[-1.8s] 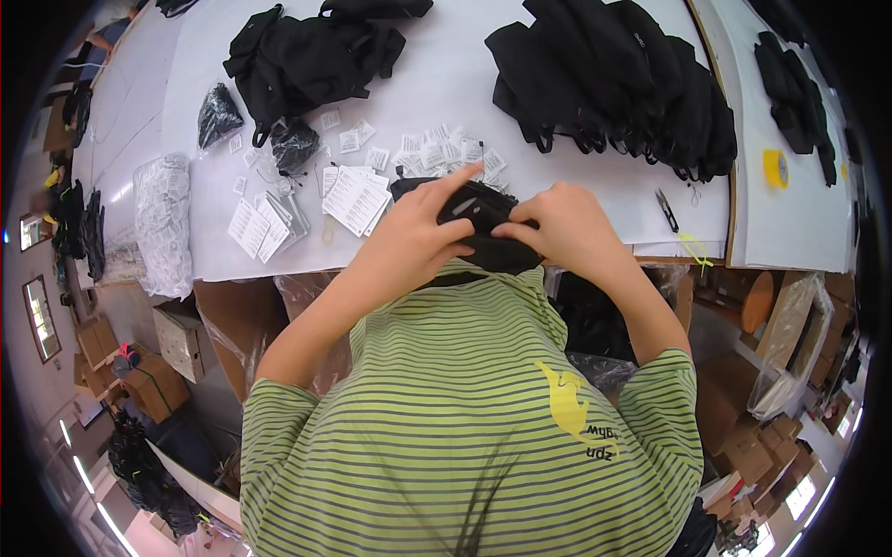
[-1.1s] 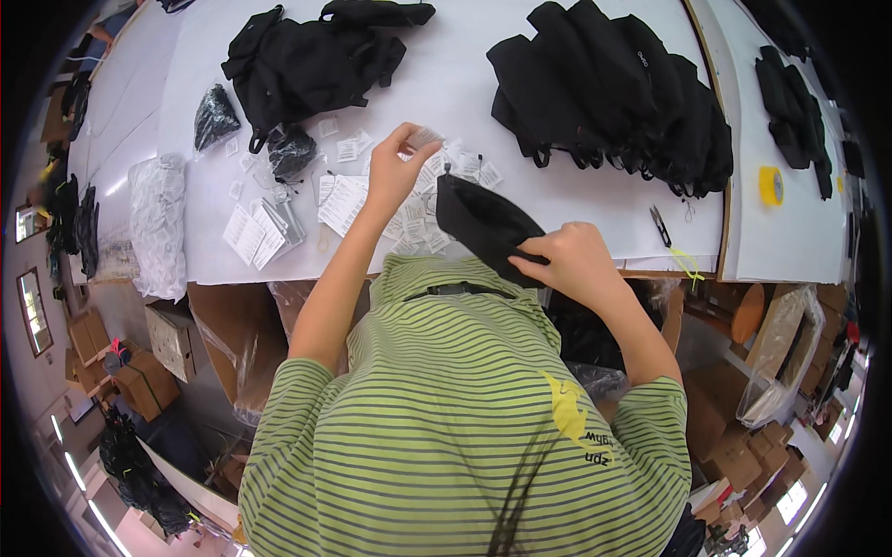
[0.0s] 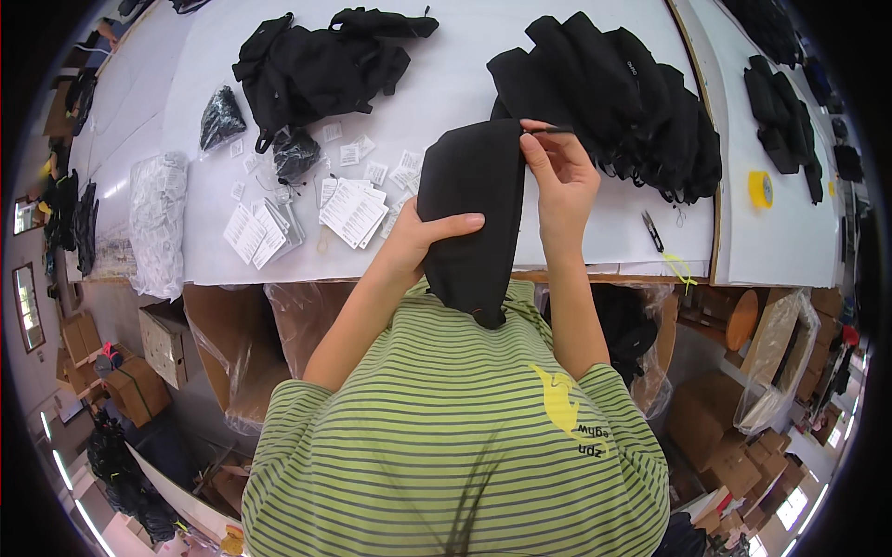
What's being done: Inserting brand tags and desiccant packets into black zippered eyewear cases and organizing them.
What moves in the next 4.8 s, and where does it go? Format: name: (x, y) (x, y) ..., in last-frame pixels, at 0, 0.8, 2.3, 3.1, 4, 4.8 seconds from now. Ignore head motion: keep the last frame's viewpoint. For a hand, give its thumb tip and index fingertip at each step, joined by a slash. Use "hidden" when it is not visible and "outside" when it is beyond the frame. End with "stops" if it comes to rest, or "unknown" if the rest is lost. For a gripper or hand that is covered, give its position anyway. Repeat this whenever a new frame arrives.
black zippered eyewear case: (474, 216) (444, 176) hidden hidden hidden hidden
black and white brand tag: hidden hidden (344, 215) (399, 220) (394, 233) (414, 240)
black tag string: hidden hidden hidden (435, 198) (428, 207) (437, 222)
left hand: (480, 216)/(476, 189) (405, 171)/(405, 150) (331, 208)/(323, 214) (415, 215)/(403, 200) (414, 232)/(409, 212) (410, 249)/(421, 219)
right hand: (525, 139)/(520, 135) (475, 222)/(483, 170) (439, 218)/(441, 214) (435, 206)/(439, 202) (432, 214)/(437, 206) (440, 224)/(445, 215)

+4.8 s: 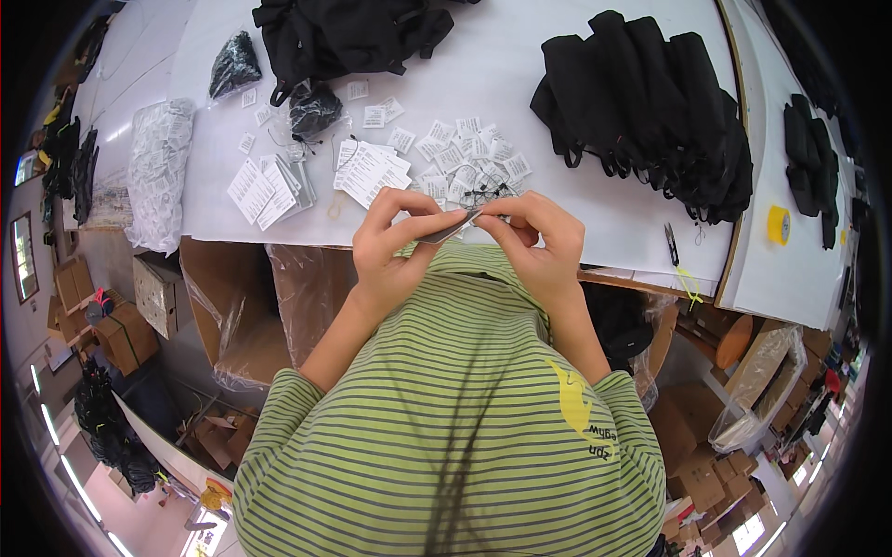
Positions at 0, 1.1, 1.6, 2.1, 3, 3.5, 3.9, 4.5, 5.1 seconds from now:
black zippered eyewear case: hidden hidden (388, 52) (459, 127) (452, 145) (449, 151) (448, 152) (449, 154) (483, 179)
black and white brand tag: (446, 228) (462, 186) (489, 152) (492, 153) (501, 155) (491, 165) (480, 181) (475, 187) (567, 198)
black tag string: (475, 213) (475, 166) (510, 178) (503, 178) (489, 179) (476, 197) (480, 200) (471, 200) (556, 190)
left hand: (439, 236)/(459, 209) (470, 161)/(466, 163) (407, 69)/(405, 77) (438, 167)/(447, 157) (460, 192)/(458, 186) (467, 209)/(465, 201) (468, 210)/(466, 200) (466, 213)/(459, 206) (476, 171)/(493, 156)
right hand: (478, 217)/(486, 208) (486, 180)/(484, 184) (510, 154)/(509, 158) (463, 172)/(468, 171) (514, 176)/(519, 171) (488, 192)/(491, 194) (488, 190)/(490, 193) (480, 199)/(486, 201) (579, 185)/(572, 193)

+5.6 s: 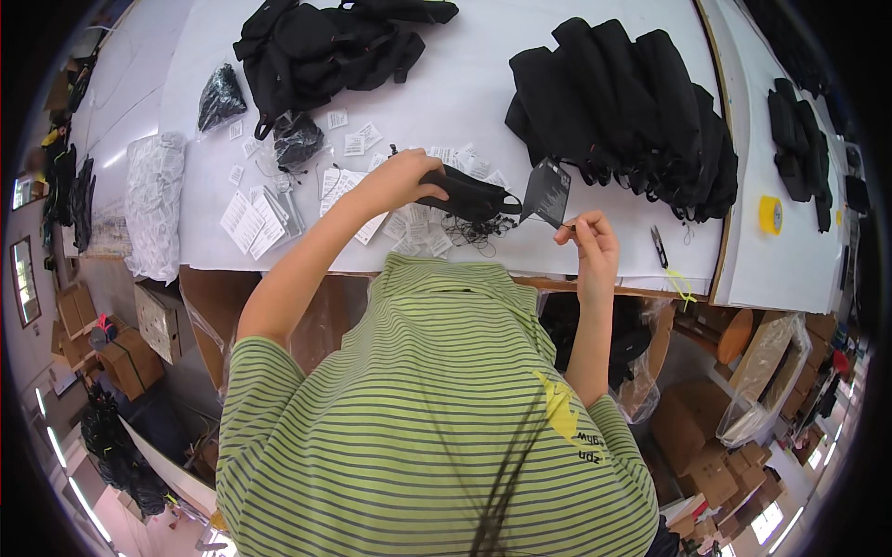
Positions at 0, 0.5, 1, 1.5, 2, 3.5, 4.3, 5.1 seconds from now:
black zippered eyewear case: (460, 194) (462, 222) (467, 264) (443, 233) (451, 247) (481, 253) (470, 311) (451, 357)
black and white brand tag: (545, 194) (562, 211) (561, 229) (560, 245) (631, 209) (623, 200) (651, 325) (632, 447)
black tag string: (553, 220) (566, 225) (545, 222) (526, 219) (561, 213) (593, 250) (620, 342) (573, 420)
left hand: (441, 193)/(436, 179) (447, 219)/(441, 203) (444, 280)/(438, 268) (424, 241)/(417, 237) (423, 262)/(418, 252) (448, 264)/(448, 247) (446, 333)/(443, 320) (408, 370)/(426, 360)
right hand: (581, 219)/(574, 225) (605, 228)/(596, 231) (496, 262)/(477, 243) (543, 247)/(541, 238) (629, 219)/(624, 225) (618, 203)/(624, 198) (648, 335)/(646, 307) (625, 447)/(616, 431)

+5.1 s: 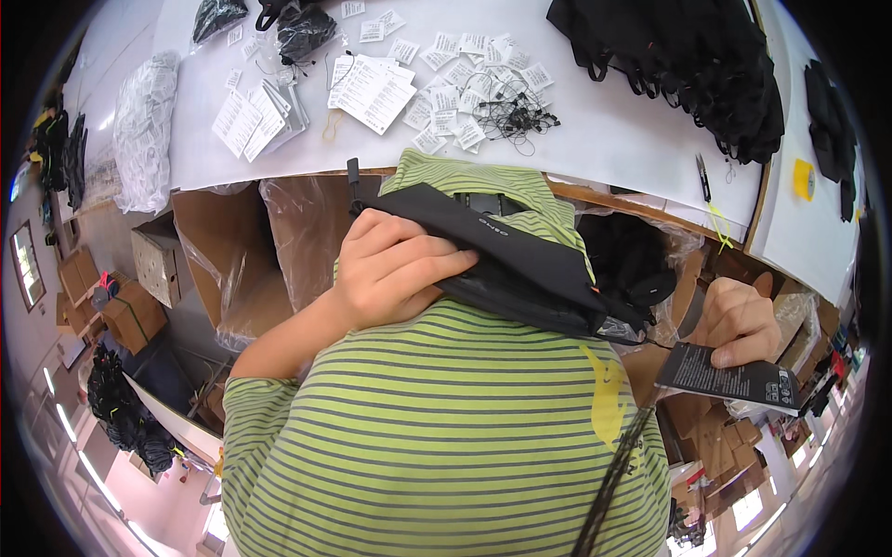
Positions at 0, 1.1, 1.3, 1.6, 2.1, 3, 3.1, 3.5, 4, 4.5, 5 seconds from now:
black zippered eyewear case: (488, 259) (495, 251) (492, 252) (491, 254) (485, 257) (518, 175) (522, 169) (510, 138) (503, 66) (501, 54) (535, 111)
black and white brand tag: (728, 379) (719, 344) (714, 350) (713, 351) (712, 344) hidden hidden hidden hidden hidden hidden
black tag string: (655, 341) (654, 316) (644, 337) (639, 337) hidden hidden hidden hidden hidden hidden hidden
left hand: (435, 270)/(465, 250) (448, 264)/(466, 239) (441, 270)/(463, 252) (438, 270)/(463, 255) (432, 272)/(449, 253) (498, 186)/(494, 159) (501, 145)/(493, 135) (447, 52)/(435, 40) (470, 81)/(452, 43) (500, 46)/(489, 30) (547, 91)/(536, 73)
right hand: (718, 380)/(709, 357) (705, 361)/(700, 321) (699, 365)/(696, 326) (705, 369)/(698, 328) (695, 358)/(695, 321) (529, 176)/(536, 163) (532, 187)/(540, 174) (544, 200)/(548, 175) (548, 140)/(549, 114) (593, 101)/(580, 106) (616, 49)/(624, 37)

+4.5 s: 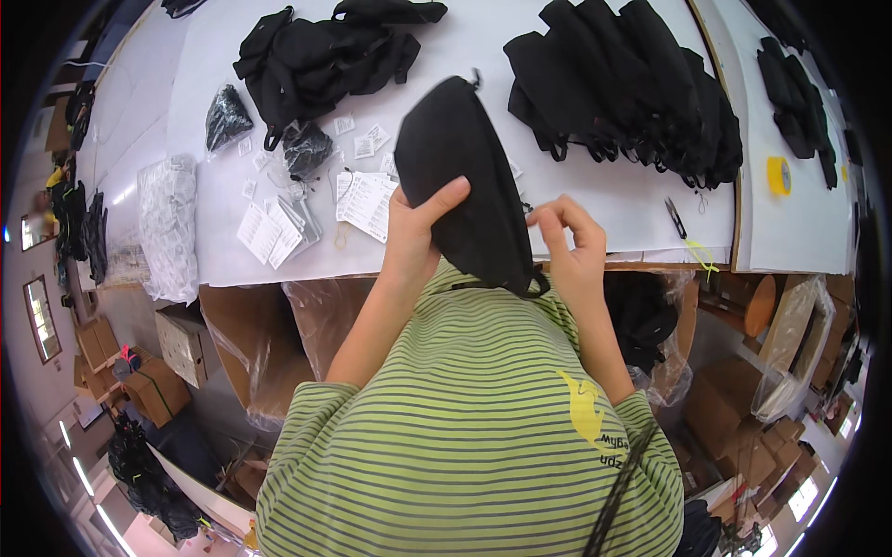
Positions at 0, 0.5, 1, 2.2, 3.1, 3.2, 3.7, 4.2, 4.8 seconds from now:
black zippered eyewear case: (463, 184) (495, 230) (437, 190) (426, 191) (436, 187) (463, 205) (489, 247) (584, 205) (585, 209)
left hand: (459, 181)/(452, 160) (500, 212)/(495, 189) (425, 151)/(441, 147) (407, 160)/(410, 141) (407, 159)/(417, 145) (415, 176)/(436, 169) (440, 230)/(453, 224) (445, 207)/(433, 195) (461, 178)/(454, 173)
right hand: (539, 209)/(532, 212) (551, 160)/(556, 147) (491, 270)/(498, 260) (496, 268)/(495, 254) (505, 255)/(495, 229) (503, 255)/(469, 230) (539, 234)/(540, 217) (559, 248)/(560, 223) (506, 221)/(499, 213)

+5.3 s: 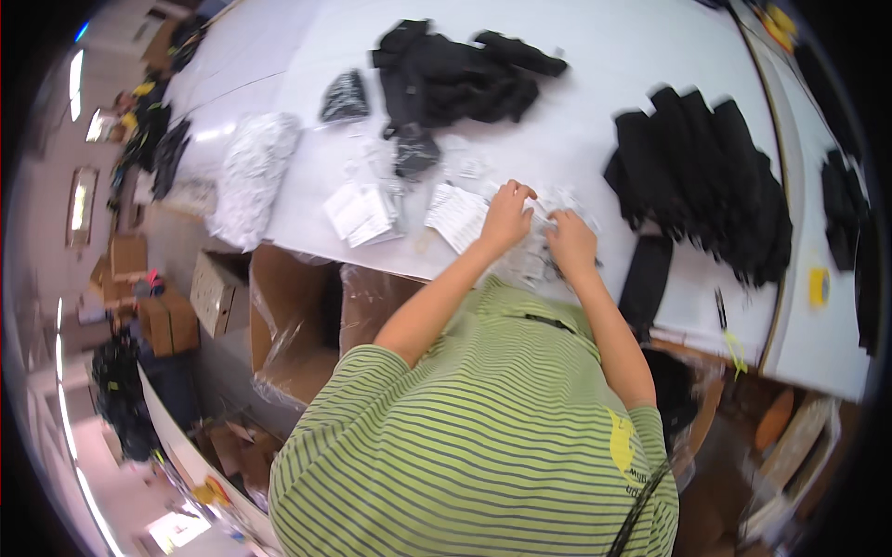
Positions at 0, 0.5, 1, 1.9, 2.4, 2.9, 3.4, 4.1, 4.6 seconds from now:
black zippered eyewear case: hidden hidden hidden hidden hidden (457, 90) (531, 156) (547, 202) (554, 210)
black and white brand tag: hidden hidden (446, 210) (515, 251) (519, 280) (542, 220) (543, 232) (544, 249) (576, 227)
black tag string: hidden hidden (584, 252) (547, 236) (540, 249) (565, 248) (562, 242) (557, 232) (573, 248)
left hand: (526, 214)/(525, 197) (439, 230)/(424, 208) (446, 221)/(432, 207) (530, 253)/(520, 251) (530, 249)/(531, 252) (476, 101)/(463, 103) (526, 189)/(528, 180) (528, 223)/(527, 215) (562, 254)/(560, 249)
right hand: (549, 231)/(552, 223) (563, 218)/(568, 221) (592, 236)/(594, 239) (547, 242)/(555, 235) (544, 254)/(550, 251) (560, 227)/(560, 230) (553, 206)/(553, 209) (580, 235)/(583, 230) (582, 235)/(582, 230)

